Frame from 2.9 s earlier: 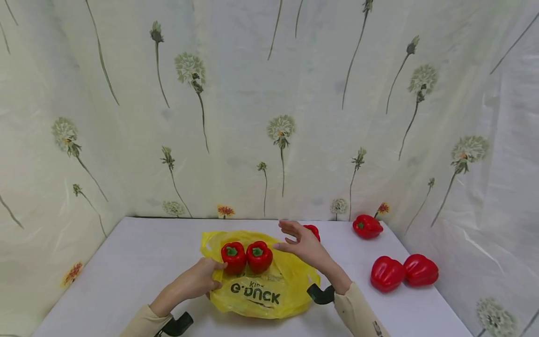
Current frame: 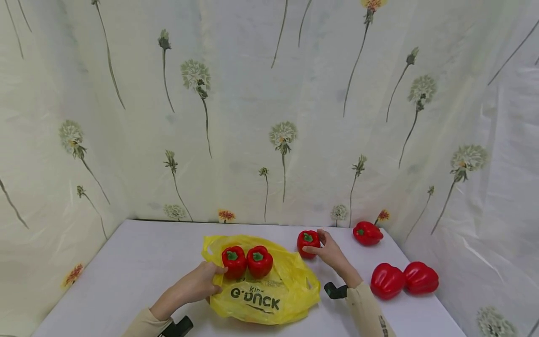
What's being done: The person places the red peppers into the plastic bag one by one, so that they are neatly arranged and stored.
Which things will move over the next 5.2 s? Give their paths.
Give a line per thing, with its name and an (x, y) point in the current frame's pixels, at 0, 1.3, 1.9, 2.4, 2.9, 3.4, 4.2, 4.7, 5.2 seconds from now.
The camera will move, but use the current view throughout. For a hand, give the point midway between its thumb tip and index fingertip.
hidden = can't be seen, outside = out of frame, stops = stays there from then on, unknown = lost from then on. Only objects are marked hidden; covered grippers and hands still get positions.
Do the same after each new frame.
red bell pepper: (308, 244) (309, 244) (310, 244) (311, 239) (312, 234) (308, 230) (300, 235) (304, 243) (304, 246)

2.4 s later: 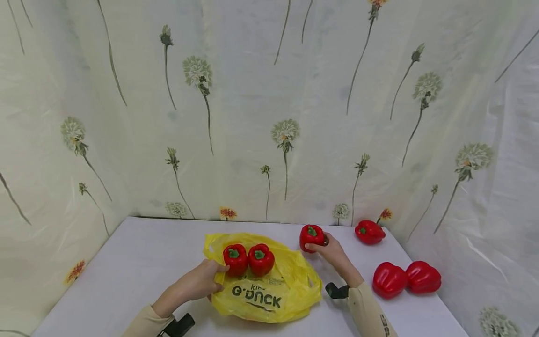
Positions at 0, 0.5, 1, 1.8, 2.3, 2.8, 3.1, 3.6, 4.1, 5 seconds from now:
red bell pepper: (312, 238) (314, 233) (310, 229) (302, 234) (306, 242) (306, 244) (302, 248) (292, 257) (290, 261) (288, 267)
right hand: (323, 235) (324, 230) (321, 227) (311, 232) (316, 239) (315, 241) (310, 244) (301, 252) (299, 256) (296, 263)

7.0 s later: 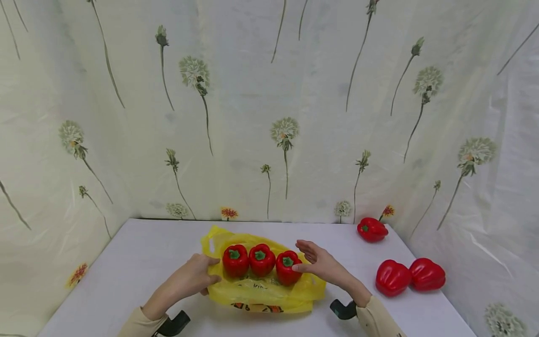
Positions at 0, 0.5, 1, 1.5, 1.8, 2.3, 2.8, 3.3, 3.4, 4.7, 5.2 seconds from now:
left hand: (234, 268) (224, 271) (233, 280) (232, 286) (231, 284) (234, 283) (235, 285) stops
right hand: (304, 250) (303, 250) (303, 251) (304, 250) (304, 251) (310, 254) (343, 259) (391, 258) (403, 259) (407, 277) unknown

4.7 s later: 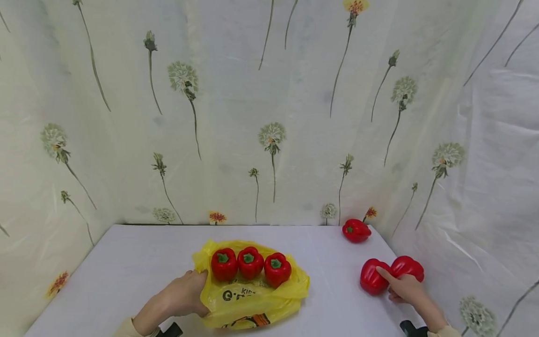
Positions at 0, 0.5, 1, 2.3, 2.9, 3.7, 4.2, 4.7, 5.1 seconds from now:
red bell pepper: (375, 276) (372, 276) (369, 275) (360, 274) (355, 262) (343, 253) (328, 247) (305, 243) (280, 245)

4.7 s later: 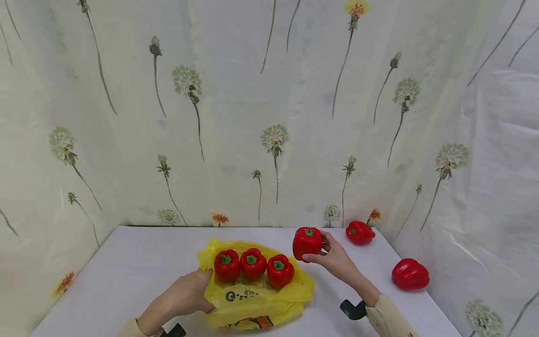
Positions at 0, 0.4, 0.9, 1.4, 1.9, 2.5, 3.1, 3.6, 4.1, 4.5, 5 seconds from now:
red bell pepper: (307, 244) (282, 246) (251, 258) (238, 270) (232, 280) (230, 290) stops
yellow plastic bag: (253, 290) (254, 290) (253, 291) (253, 298) (253, 305) (253, 297) stops
right hand: (318, 240) (293, 242) (264, 253) (251, 263) (245, 272) (243, 281) (243, 285) (242, 285) (242, 287) (246, 287) (254, 282)

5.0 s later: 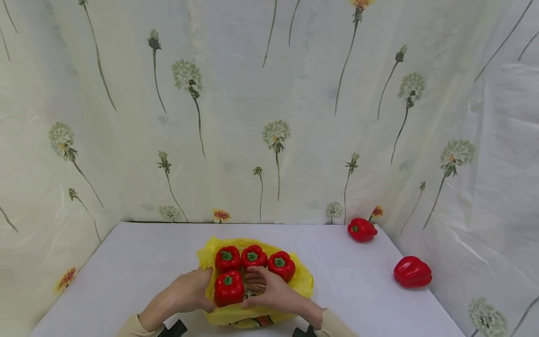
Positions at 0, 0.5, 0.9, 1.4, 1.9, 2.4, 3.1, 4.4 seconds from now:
right hand: (255, 278) (264, 280) (278, 274) (296, 265) (314, 261) (335, 257) (364, 255) (432, 255)

